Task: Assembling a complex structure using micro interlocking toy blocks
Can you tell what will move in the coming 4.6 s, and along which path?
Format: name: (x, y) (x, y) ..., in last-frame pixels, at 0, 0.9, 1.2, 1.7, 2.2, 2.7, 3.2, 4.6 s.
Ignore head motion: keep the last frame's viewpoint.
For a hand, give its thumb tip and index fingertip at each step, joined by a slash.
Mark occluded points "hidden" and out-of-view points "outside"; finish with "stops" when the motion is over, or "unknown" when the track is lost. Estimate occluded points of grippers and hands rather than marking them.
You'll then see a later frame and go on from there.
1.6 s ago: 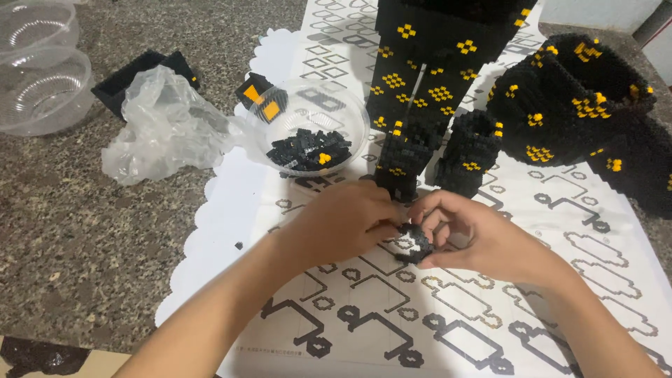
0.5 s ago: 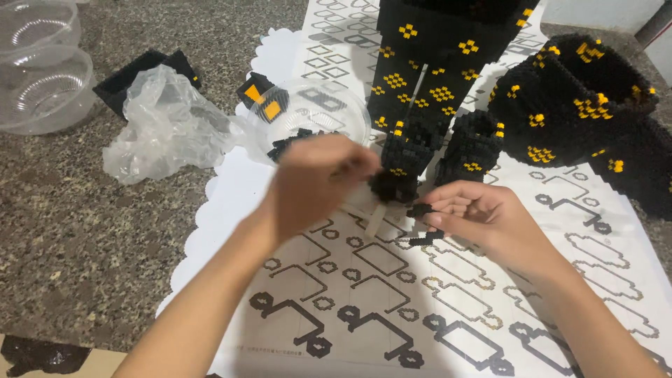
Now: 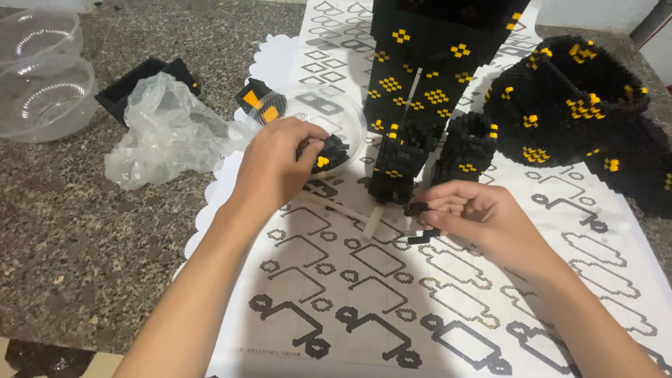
left hand: (317, 143)/(325, 141) (321, 165)/(326, 148) (322, 170)/(336, 152) (323, 171)/(340, 155) (321, 167)/(327, 149) (321, 176)/(323, 155) (322, 174)/(330, 162) (321, 178)/(327, 152)
right hand: (431, 217)/(421, 203) (430, 223)/(418, 205) (429, 224)/(417, 206) (427, 223)/(414, 206) (428, 227)/(415, 208) (426, 235)/(415, 209) stops

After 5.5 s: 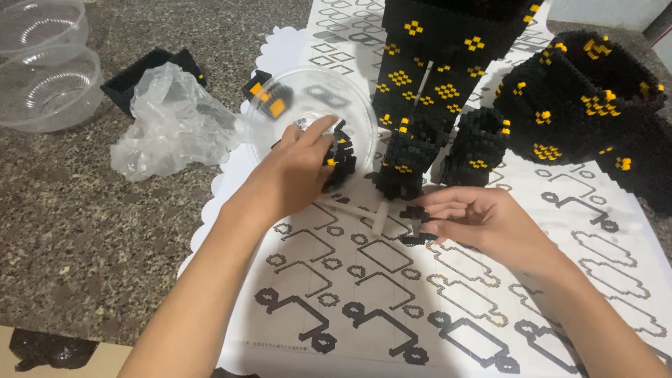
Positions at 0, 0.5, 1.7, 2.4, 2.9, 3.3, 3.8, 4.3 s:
small black block ring assembly: (418, 225) (417, 225) (419, 223) (422, 220) (420, 216) (423, 216) (426, 215) (431, 213)
tiny black brick: hidden hidden (335, 145) (375, 164) (414, 182) (414, 186) (422, 193) (428, 193)
left hand: (328, 169)/(328, 141) (329, 168)/(345, 136) (335, 153)/(328, 147) (354, 137)/(356, 129) (400, 182)/(420, 167) (408, 193)/(420, 178) (411, 193)/(422, 185) (413, 196)/(423, 185)
right hand: (433, 231)/(421, 206) (433, 234)/(421, 208) (433, 232)/(422, 208) (433, 225)/(423, 204) (438, 218)/(428, 196) (438, 224)/(431, 197) (442, 216)/(435, 198) (445, 214)/(437, 191)

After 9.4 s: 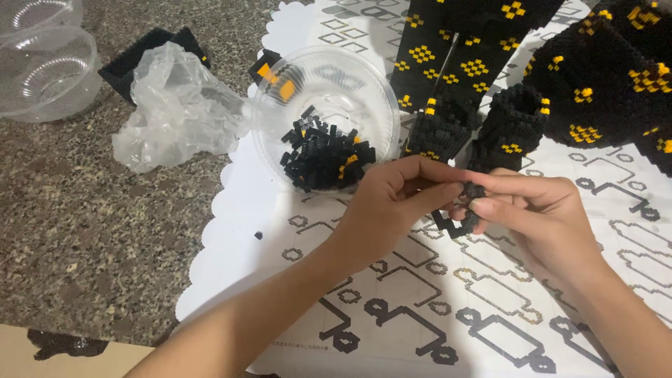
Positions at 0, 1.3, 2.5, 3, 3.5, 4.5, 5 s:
small black block ring assembly: (461, 211) (458, 211) (456, 214) (454, 240) (451, 240) (450, 243) (447, 238)
small white plastic hammer: hidden hidden hidden hidden (428, 215) (444, 217) (467, 195)
left hand: (455, 190)/(467, 181) (452, 188)/(460, 182) (455, 192)/(458, 186) (393, 202)/(404, 199) (416, 214)/(426, 235) (438, 223)/(428, 228) (461, 200)/(455, 211)
right hand: (478, 211)/(468, 176) (475, 217)/(471, 175) (472, 217)/(469, 177) (454, 232)/(443, 216) (462, 257)/(445, 222) (464, 254)/(451, 216) (457, 253)/(478, 228)

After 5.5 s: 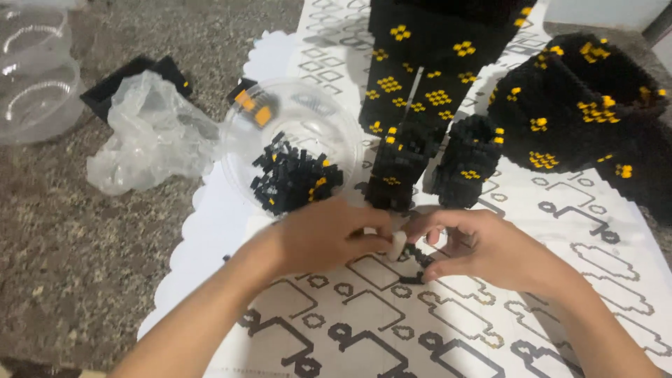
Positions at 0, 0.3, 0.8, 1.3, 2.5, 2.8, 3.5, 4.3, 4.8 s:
small white plastic hammer: (394, 245) (407, 240) (397, 234) (359, 244) stops
left hand: (389, 245)/(393, 247) (405, 244)/(401, 256) (384, 236)/(387, 233) (326, 142)/(332, 168) (306, 164)/(305, 177) (301, 151)/(301, 169) (316, 210)/(313, 211) (295, 218)/(300, 236) (299, 251)/(290, 265)
right hand: (423, 277)/(408, 245) (424, 276)/(418, 248) (422, 284)/(421, 247) (429, 291)/(407, 246) (428, 290)/(406, 253) (427, 290)/(402, 249) (427, 289)/(406, 252) (427, 290)/(407, 255) (430, 291)/(404, 243)

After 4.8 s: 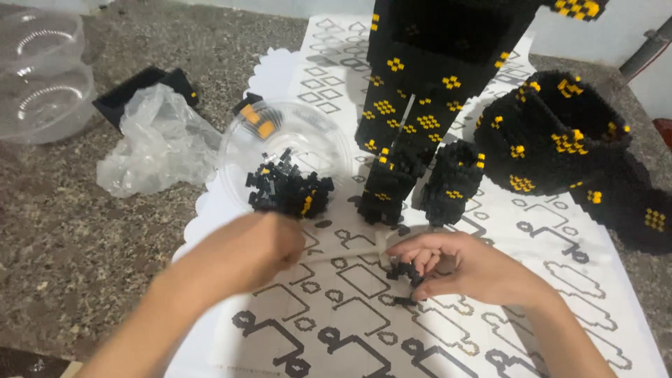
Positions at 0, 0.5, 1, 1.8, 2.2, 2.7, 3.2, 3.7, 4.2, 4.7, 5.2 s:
small black block ring assembly: (405, 283) (406, 283) (406, 282) (410, 256) (402, 254) (395, 262) (392, 256) (396, 250) (394, 249) (392, 250) (396, 260)
tiny black brick: hidden hidden hidden hidden hidden (389, 213) (395, 223) (400, 227) (402, 230) (402, 231) (406, 241)
left hand: (295, 258)/(286, 271) (254, 244)/(270, 238) (235, 198)/(244, 205) (291, 187)/(326, 159) (385, 204)/(395, 191) (382, 217)/(387, 213) (389, 222)/(396, 219) (391, 229)/(396, 224) (392, 229)/(397, 226) (392, 234)/(394, 229) (394, 242)/(384, 231)
right hand: (414, 300)/(393, 254) (416, 298)/(388, 260) (415, 297)/(389, 257) (409, 265)/(404, 260) (408, 243)/(403, 252) (408, 254)/(395, 238) (411, 252)/(399, 239) (415, 246)/(410, 238) (411, 247)/(406, 239) (411, 250)/(406, 234) (417, 256)/(415, 235)

